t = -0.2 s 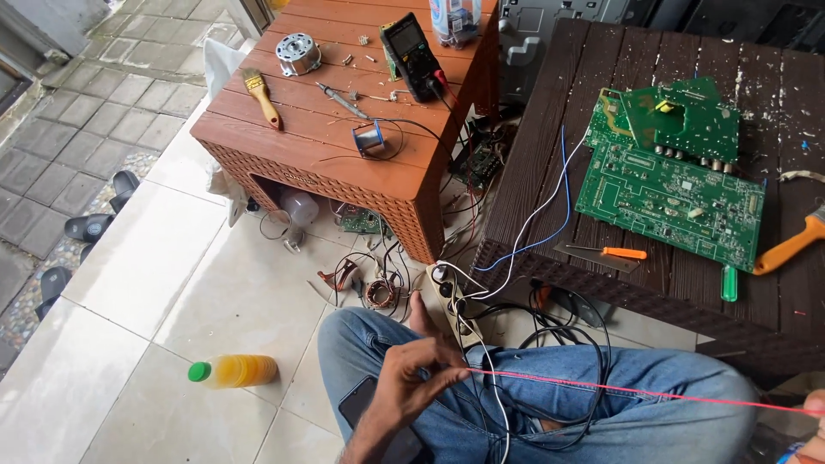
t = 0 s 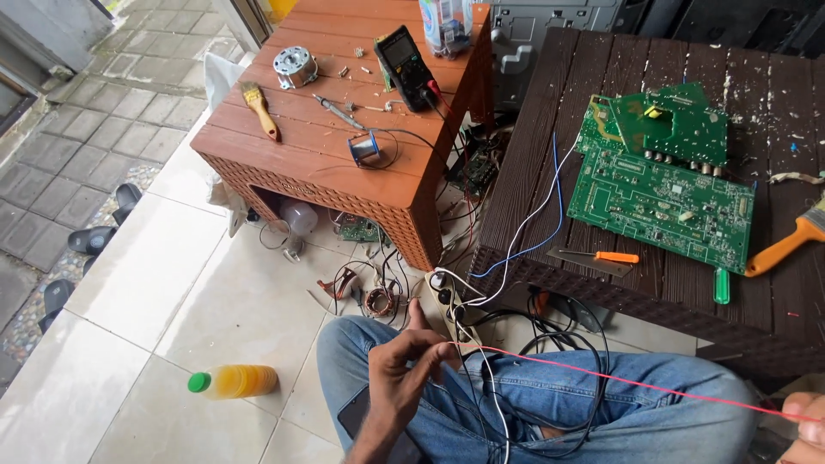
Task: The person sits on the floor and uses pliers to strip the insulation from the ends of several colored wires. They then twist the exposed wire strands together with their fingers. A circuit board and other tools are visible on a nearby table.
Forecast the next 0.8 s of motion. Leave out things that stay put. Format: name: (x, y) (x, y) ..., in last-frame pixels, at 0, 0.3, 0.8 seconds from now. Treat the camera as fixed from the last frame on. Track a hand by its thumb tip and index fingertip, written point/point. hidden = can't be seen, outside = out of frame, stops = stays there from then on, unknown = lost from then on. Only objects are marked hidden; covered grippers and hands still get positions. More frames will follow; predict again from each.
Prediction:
red wire: (625, 380) (608, 374) (614, 405)
left hand: (449, 350)/(451, 350) (421, 320)/(419, 314) (457, 412)/(477, 389)
right hand: (793, 417)/(784, 418) (794, 423)/(790, 443) (793, 361)/(793, 387)

